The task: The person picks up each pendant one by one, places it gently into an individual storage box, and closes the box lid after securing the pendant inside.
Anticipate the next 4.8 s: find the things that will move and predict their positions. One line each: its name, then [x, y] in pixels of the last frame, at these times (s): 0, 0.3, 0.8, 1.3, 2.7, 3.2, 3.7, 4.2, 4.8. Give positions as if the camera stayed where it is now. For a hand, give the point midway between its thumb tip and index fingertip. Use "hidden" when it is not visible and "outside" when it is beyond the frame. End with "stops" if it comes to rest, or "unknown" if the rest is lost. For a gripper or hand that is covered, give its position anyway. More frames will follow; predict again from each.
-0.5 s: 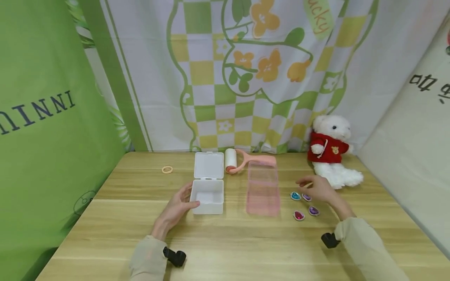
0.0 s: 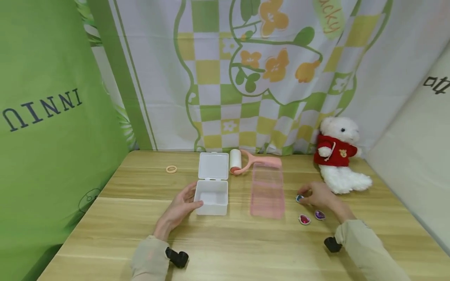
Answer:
blue teardrop pendant: [300, 199] [300, 198] [297, 192] [285, 187] [212, 187] [202, 195] [205, 200] stops
right hand: [299, 197] [299, 197] [297, 191] [287, 184] [215, 183] [205, 191] [208, 196] stops

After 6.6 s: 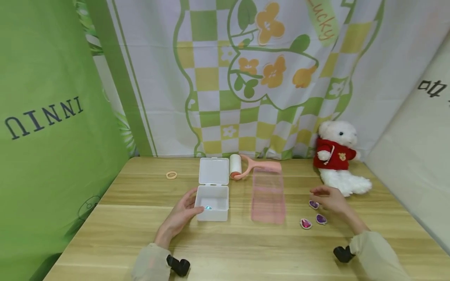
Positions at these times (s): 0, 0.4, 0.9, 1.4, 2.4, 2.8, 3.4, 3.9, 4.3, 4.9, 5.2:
purple teardrop pendant: [314, 205] [313, 204] [315, 203] [316, 201] [287, 186] [267, 183] [234, 185] [215, 188] [212, 200] [211, 205] [214, 206]
right hand: [312, 194] [315, 199] [314, 202] [314, 198] [288, 181] [268, 179] [235, 182] [216, 187] [212, 197] [217, 205] [219, 205]

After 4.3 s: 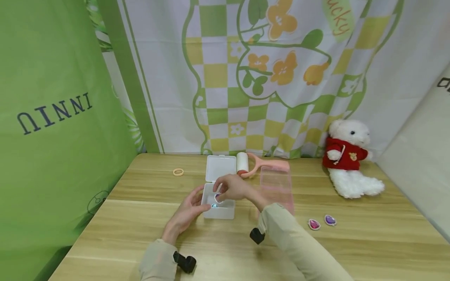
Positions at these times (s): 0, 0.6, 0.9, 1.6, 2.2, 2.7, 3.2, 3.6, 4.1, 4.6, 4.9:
purple teardrop pendant: [219, 198] [218, 203] [221, 204] [226, 207] stops
purple teardrop pendant: [330, 220] [330, 220] [330, 220] [330, 220] [330, 220] [330, 220] [330, 220] [330, 219] [334, 222] [329, 217] [322, 206]
left hand: [211, 195] [211, 194] [211, 194] [208, 190] [267, 191] [272, 196] stops
right hand: [219, 195] [223, 203] [226, 203] [222, 193] [297, 191] [338, 213] [334, 216] [329, 218] [333, 221] [329, 215] [323, 202]

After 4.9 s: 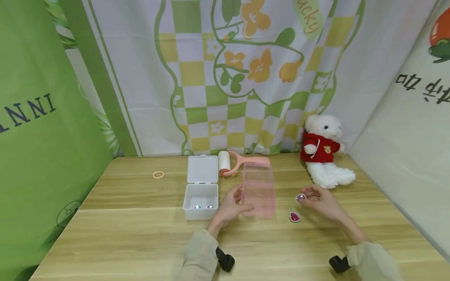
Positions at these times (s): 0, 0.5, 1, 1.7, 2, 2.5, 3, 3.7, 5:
purple teardrop pendant: [301, 198] [279, 183] [258, 183] [252, 198] [250, 202] stops
right hand: [301, 194] [282, 182] [260, 182] [256, 197] [255, 200] [251, 202] [252, 199] [280, 185] [292, 214]

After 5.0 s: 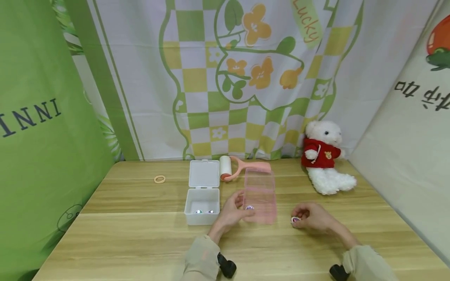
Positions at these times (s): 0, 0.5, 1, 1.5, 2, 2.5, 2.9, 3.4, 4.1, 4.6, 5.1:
magenta teardrop pendant: [296, 221] [297, 219] [292, 200] [282, 188] [268, 189] [261, 196] [261, 206] [262, 211] stops
left hand: [252, 199] [252, 199] [252, 199] [252, 200] [252, 200] [253, 200] [253, 199] [253, 199] [247, 188] [191, 193] [196, 200]
right hand: [294, 220] [296, 218] [293, 196] [284, 184] [269, 186] [260, 194] [264, 204] [265, 207] [248, 187] [227, 182] [222, 176]

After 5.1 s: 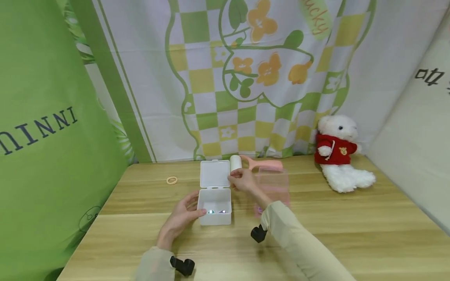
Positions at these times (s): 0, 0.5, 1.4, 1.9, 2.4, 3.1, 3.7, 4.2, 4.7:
left hand: [208, 200] [208, 201] [200, 191] [207, 201] [205, 194] [264, 193] [263, 199] stops
right hand: [233, 176] [232, 176] [230, 194] [229, 201] [231, 198] [291, 179] [295, 183] [289, 181] [290, 179]

